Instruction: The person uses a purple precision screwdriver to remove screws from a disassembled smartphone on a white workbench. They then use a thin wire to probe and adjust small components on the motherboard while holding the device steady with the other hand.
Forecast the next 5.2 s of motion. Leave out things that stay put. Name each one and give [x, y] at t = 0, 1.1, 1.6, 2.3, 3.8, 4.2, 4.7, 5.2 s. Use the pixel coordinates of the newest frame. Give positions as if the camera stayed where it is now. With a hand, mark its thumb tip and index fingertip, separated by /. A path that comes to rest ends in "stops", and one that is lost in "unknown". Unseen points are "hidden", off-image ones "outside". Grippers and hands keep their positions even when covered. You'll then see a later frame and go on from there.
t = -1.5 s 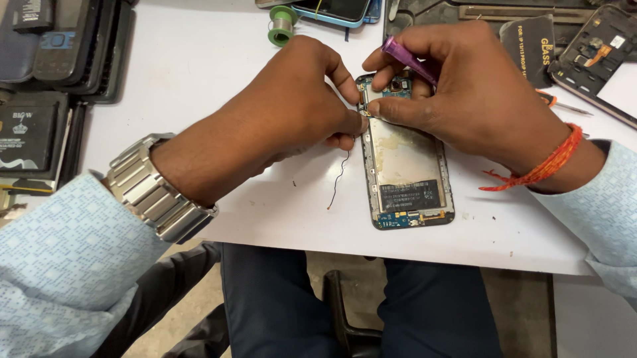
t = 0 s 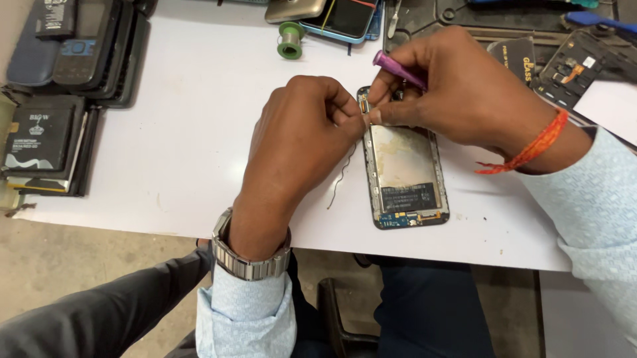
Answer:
purple precision screwdriver: [400, 72] [406, 71] [417, 78] [422, 79] [435, 68] [441, 72] [434, 78] [430, 80]
thin black wire: [343, 172] [329, 196] hidden hidden hidden [366, 123] stops
left hand: [367, 121]/[347, 126] [370, 121]/[350, 123] [362, 121]/[355, 126] [359, 118]/[356, 126] [354, 125]/[350, 136] [357, 125]/[350, 141] [360, 126]/[351, 140] [359, 128]/[350, 146]
right hand: [374, 118]/[377, 104] [379, 120]/[379, 107] [383, 122]/[387, 117] [392, 126]/[397, 118] [397, 117]/[399, 108] [391, 100]/[393, 96] [388, 105]/[389, 100] [387, 102]/[385, 99]

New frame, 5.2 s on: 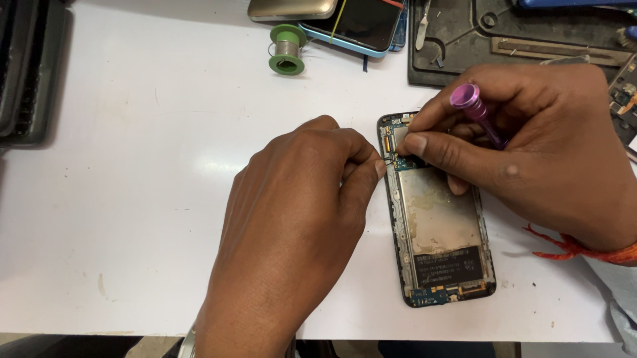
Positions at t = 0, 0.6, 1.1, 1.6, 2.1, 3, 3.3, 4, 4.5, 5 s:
purple precision screwdriver: [479, 113] [480, 112] [479, 110] [469, 111] [469, 106] [496, 190] [474, 187] [466, 162] [454, 164] [449, 168]
thin black wire: [387, 162] [389, 164] [391, 167] [390, 166] [391, 166] [379, 117] [368, 112] [358, 158] [372, 224] [389, 176]
left hand: [378, 169]/[364, 188] [379, 169]/[366, 188] [376, 177]/[367, 192] [374, 177]/[364, 187] [375, 173]/[359, 204] [346, 48]/[353, 62] [312, 48]/[326, 63] [296, 179]/[335, 165] [307, 153]/[307, 150] [395, 171]/[380, 168]
right hand: [416, 137]/[412, 131] [415, 135]/[417, 131] [418, 137]/[417, 125] [417, 150]/[413, 127] [413, 153]/[412, 130] [429, 147]/[428, 123] [410, 170]/[409, 133] [437, 145]/[428, 125] [434, 148]/[414, 149] [428, 150]/[414, 142]

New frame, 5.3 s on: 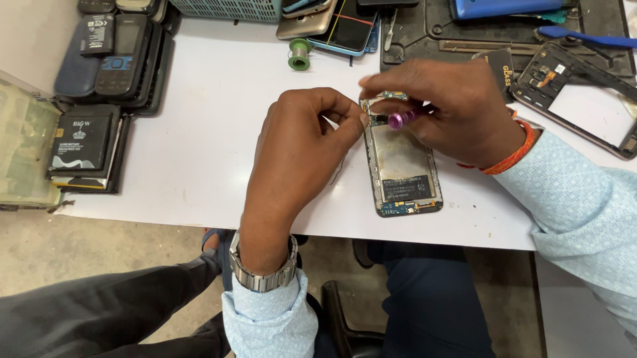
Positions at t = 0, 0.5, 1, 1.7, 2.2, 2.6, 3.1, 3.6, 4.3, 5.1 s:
purple precision screwdriver: [404, 118] [408, 96] [407, 100] [401, 102] [398, 106] [400, 106] [416, 86] [411, 88] [402, 93] [405, 87]
thin black wire: [339, 169] [347, 163] [354, 146] [364, 122] [365, 122] [365, 122] [365, 122] [367, 129] stops
left hand: [363, 114]/[357, 120] [361, 123]/[354, 128] [361, 127]/[354, 133] [358, 123]/[352, 127] [360, 110]/[353, 120] [359, 112]/[354, 120] [362, 119]/[355, 126] [363, 126]/[356, 131] [359, 127]/[356, 135] [358, 123]/[358, 139]
right hand: [383, 113]/[372, 86] [389, 87]/[385, 75] [392, 88]/[387, 78] [380, 118]/[370, 103] [384, 112]/[370, 104] [390, 110]/[374, 105] [383, 94]/[380, 71] [387, 92]/[386, 81] [377, 113]/[377, 98] [375, 114]/[375, 93]

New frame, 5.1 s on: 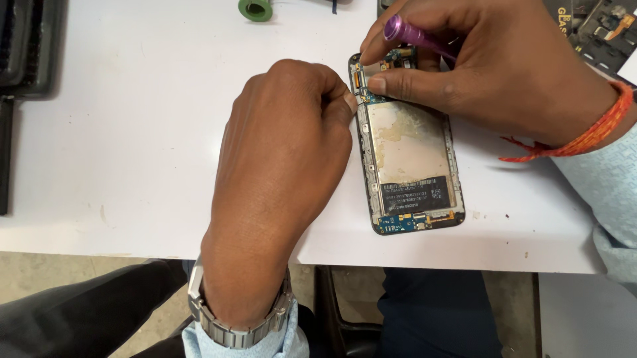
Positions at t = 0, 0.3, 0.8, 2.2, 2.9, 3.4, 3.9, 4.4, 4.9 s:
purple precision screwdriver: [418, 39] [419, 36] [419, 34] [409, 24] [417, 17] [408, 15] [404, 14] [387, 19] [457, 17]
left hand: [346, 97]/[347, 119] [345, 97]/[348, 123] [349, 98]/[349, 122] [349, 88]/[343, 109] [349, 92]/[339, 121] [348, 93]/[339, 121] [350, 98]/[338, 126] stops
right hand: [371, 82]/[371, 49] [374, 88]/[375, 57] [372, 89]/[376, 53] [374, 91]/[367, 58] [376, 88]/[363, 52] [376, 92]/[363, 58] [379, 90]/[363, 61] [369, 97]/[367, 55] [414, 61]/[405, 33]

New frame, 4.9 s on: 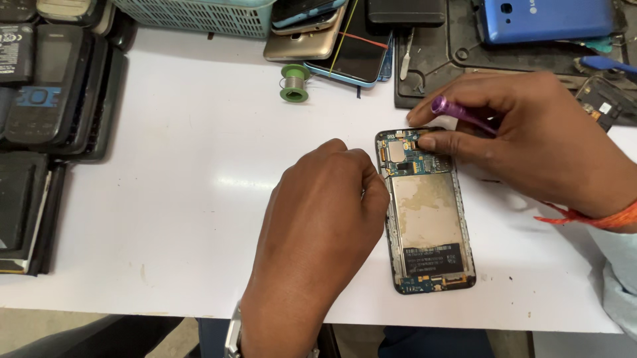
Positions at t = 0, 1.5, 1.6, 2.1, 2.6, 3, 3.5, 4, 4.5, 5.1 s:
purple precision screwdriver: [464, 115] [443, 166] [444, 167] [446, 167] [442, 166] [438, 163] [440, 163] [443, 176] [440, 187] [439, 200]
left hand: [372, 176]/[359, 200] [373, 208]/[362, 212] [374, 209]/[363, 216] [366, 184]/[359, 191] [373, 197]/[366, 202] [368, 181]/[357, 188] [366, 174]/[358, 183] [378, 203]/[364, 207] [375, 214]/[363, 223] [377, 213]/[368, 209]
right hand: [427, 146]/[419, 122] [429, 159]/[410, 146] [428, 159]/[410, 146] [431, 157]/[413, 144] [420, 167]/[404, 152] [416, 171]/[400, 156] [433, 167]/[402, 153] [423, 169]/[397, 153] [441, 173]/[395, 167] [448, 182]/[388, 156]

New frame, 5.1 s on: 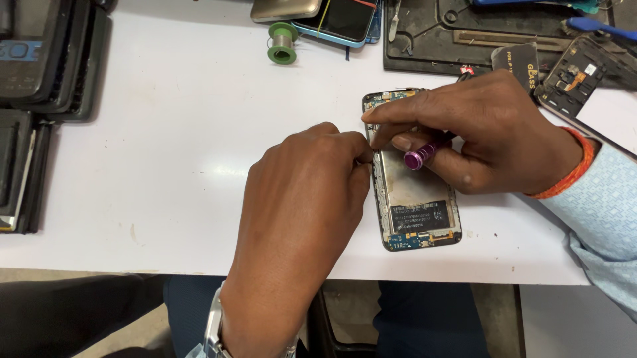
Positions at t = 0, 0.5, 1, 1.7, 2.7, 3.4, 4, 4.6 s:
purple precision screwdriver: [425, 153] [442, 94] [426, 112] [442, 105] [419, 111] [414, 100] [419, 105] [414, 96]
left hand: [364, 167]/[357, 166] [356, 154]/[350, 165] [360, 151]/[350, 150] [351, 143]/[344, 147] [364, 148]/[354, 138] [364, 127]/[363, 126] [378, 140]/[366, 133] [395, 159]/[383, 122]
right hand: [435, 137]/[375, 109] [422, 81]/[397, 52] [420, 101]/[393, 74] [424, 108]/[398, 92] [412, 111]/[395, 91] [412, 101]/[394, 88] [400, 117]/[395, 98] [396, 119]/[405, 131]

